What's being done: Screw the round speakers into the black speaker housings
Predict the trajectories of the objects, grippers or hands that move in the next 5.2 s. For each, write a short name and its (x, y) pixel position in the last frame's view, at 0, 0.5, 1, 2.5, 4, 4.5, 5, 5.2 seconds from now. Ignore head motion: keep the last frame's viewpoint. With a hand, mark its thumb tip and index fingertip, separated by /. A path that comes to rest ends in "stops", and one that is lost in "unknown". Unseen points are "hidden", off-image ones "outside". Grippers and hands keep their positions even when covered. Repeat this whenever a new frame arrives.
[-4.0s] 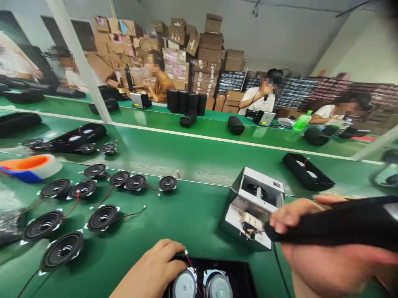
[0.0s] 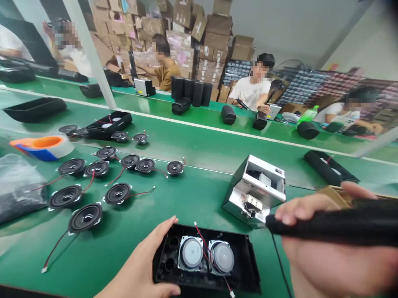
black electric screwdriver: (345, 226) (311, 177) (248, 210) (216, 213) hidden hidden hidden (336, 181)
black speaker housing with two speakers: (206, 261) (219, 263) (218, 266) (208, 268) hidden hidden (217, 251) (219, 256)
left hand: (172, 290)/(172, 223) outside/(184, 219) outside/(191, 221) outside/(191, 222) unknown
right hand: (303, 218)/(270, 195) (322, 190)/(280, 166) (267, 212)/(236, 190) (227, 231)/(202, 200) unknown

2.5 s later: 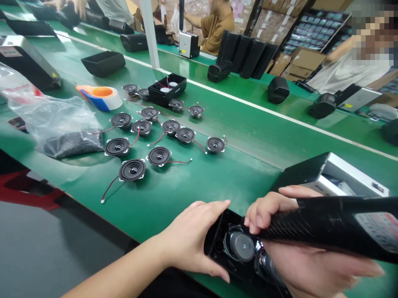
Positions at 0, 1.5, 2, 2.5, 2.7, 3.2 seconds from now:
black electric screwdriver: (336, 225) hidden hidden hidden hidden outside
black speaker housing with two speakers: (250, 258) hidden hidden (247, 238) (254, 246) (257, 249)

